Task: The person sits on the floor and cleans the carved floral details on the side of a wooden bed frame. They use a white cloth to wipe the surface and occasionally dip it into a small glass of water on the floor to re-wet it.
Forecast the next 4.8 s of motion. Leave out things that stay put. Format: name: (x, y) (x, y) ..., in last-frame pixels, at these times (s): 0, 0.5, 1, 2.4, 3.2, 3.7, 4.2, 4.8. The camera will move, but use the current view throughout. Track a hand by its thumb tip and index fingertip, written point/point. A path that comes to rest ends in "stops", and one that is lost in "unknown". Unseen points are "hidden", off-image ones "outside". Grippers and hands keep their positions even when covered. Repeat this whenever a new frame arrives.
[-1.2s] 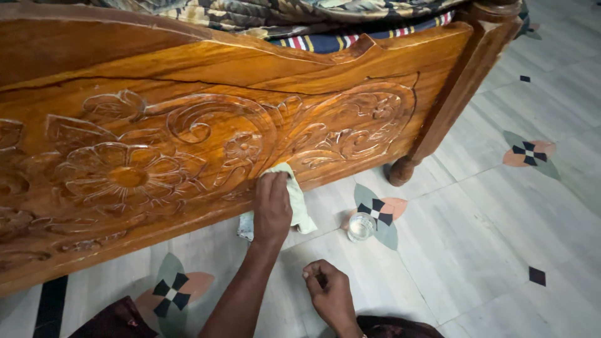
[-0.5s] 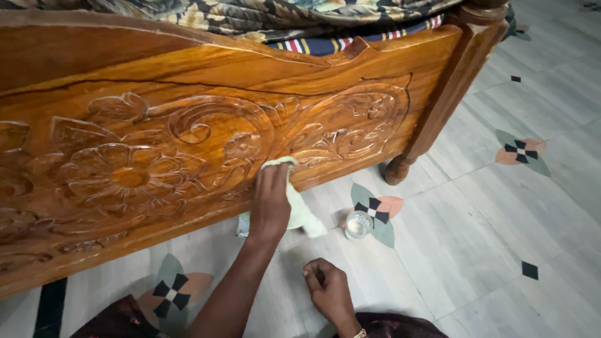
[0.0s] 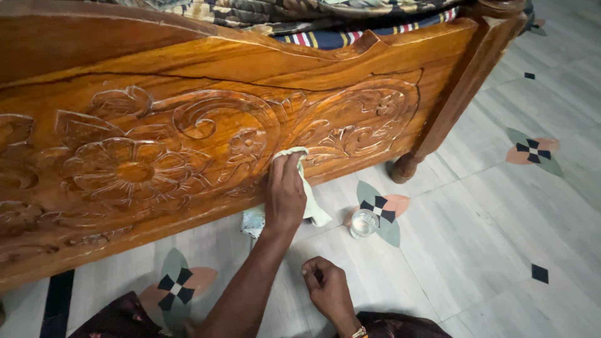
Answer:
white cleaning cloth: (306, 188) (298, 232) (300, 261) (307, 146) (285, 169) (301, 164) (279, 163) (277, 165)
left hand: (295, 171)/(298, 153) (292, 222)/(289, 214) (294, 263)/(296, 257) (255, 146)/(258, 125) (255, 148)/(257, 126) (251, 151)/(257, 128) (250, 147)/(255, 126) (251, 142)/(254, 127)
right hand: (305, 270)/(305, 269) (311, 257)/(316, 234) (300, 270)/(301, 265) (273, 157)/(304, 139) (248, 178)/(274, 152) (253, 175)/(273, 150) (252, 183)/(269, 161) (284, 144)/(296, 144)

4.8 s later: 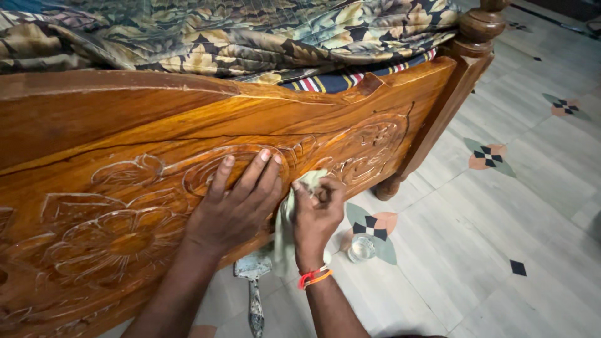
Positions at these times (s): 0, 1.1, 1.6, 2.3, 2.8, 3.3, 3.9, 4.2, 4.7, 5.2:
white cleaning cloth: (293, 208) (331, 209) (338, 195) (345, 183) (346, 186) (352, 180) (306, 222) (319, 220) (330, 211) (294, 230)
right hand: (297, 185)/(310, 184) (291, 218)/(312, 190) (302, 195)/(324, 172) (316, 177)/(340, 152) (306, 178)/(340, 152) (331, 178)/(353, 161) (264, 233)/(291, 208) (283, 224)/(310, 201) (319, 207)/(335, 194) (275, 242)/(296, 220)

